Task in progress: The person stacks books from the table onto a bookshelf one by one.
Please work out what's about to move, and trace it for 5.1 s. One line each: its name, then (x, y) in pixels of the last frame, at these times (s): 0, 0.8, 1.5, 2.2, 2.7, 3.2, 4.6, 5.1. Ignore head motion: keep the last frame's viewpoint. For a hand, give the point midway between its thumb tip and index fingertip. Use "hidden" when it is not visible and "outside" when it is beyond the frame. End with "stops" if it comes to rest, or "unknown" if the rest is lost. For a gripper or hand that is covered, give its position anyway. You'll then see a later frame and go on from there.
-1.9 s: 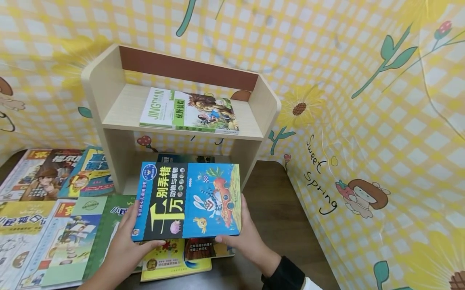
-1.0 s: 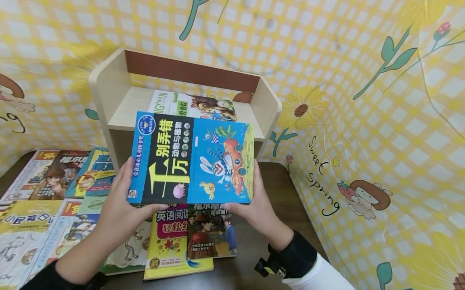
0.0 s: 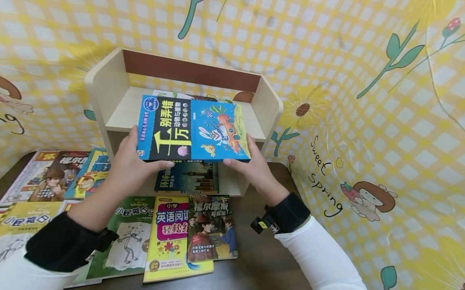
blue book with cartoon rabbit cover: (193, 130) (193, 115) (191, 109) stops
left hand: (148, 140) (149, 120) (148, 114) (150, 114) (150, 115) (146, 127) (194, 227) (195, 225)
right hand: (228, 143) (224, 130) (222, 124) (223, 123) (223, 125) (232, 150) (233, 222) (234, 226)

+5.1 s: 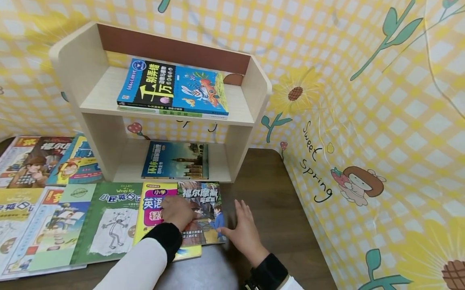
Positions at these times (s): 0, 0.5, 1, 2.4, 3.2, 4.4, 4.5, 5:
dark detective cartoon book: (201, 213) (201, 210) (200, 210) (181, 209) (179, 217) (170, 194) (169, 188) (166, 175)
left hand: (181, 211) (181, 205) (181, 199) (148, 183) (147, 197) (138, 192) (137, 189) (135, 182)
right hand: (220, 213) (218, 212) (215, 207) (205, 198) (200, 197) (199, 177) (197, 177) (187, 181)

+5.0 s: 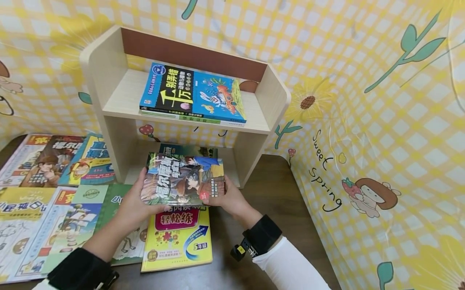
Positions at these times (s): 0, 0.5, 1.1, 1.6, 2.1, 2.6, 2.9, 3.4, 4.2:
dark detective cartoon book: (184, 180) (184, 177) (186, 178) (186, 179) (188, 178) (187, 174) (187, 170) (188, 166) (188, 164)
left hand: (151, 185) (152, 183) (157, 182) (159, 182) (159, 183) (159, 181) (160, 178) stops
right hand: (201, 185) (204, 186) (203, 184) (201, 185) (202, 184) (203, 183) (203, 180) (203, 177) (203, 175)

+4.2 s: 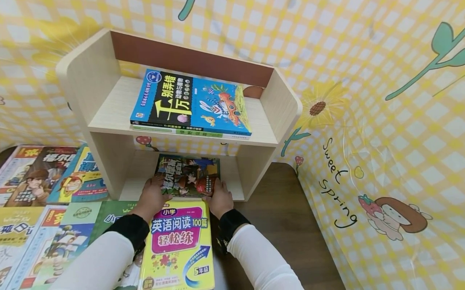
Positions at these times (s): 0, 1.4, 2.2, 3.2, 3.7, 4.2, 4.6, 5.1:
dark detective cartoon book: (188, 176) (183, 201) stops
yellow and pink English reading workbook: (179, 245) (179, 245) (179, 245) (179, 244) (182, 240) (183, 231) (182, 228) (186, 238)
left hand: (161, 189) (151, 194) (153, 228) (153, 229) (161, 220) (151, 213) (149, 214) (141, 210)
right hand: (204, 187) (203, 199) (207, 230) (214, 239) (210, 231) (203, 239) (210, 229) (218, 229)

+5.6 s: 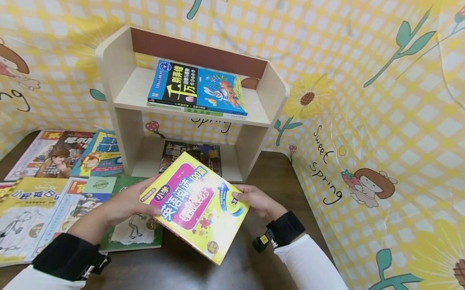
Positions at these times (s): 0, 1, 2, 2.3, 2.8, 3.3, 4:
yellow and pink English reading workbook: (195, 205) (196, 199) (191, 128) (190, 114) (193, 106) (196, 104) hidden
left hand: (157, 189) (155, 191) (143, 139) (147, 122) (155, 108) (161, 107) unknown
right hand: (221, 191) (231, 173) (236, 141) (235, 133) (232, 122) (230, 118) unknown

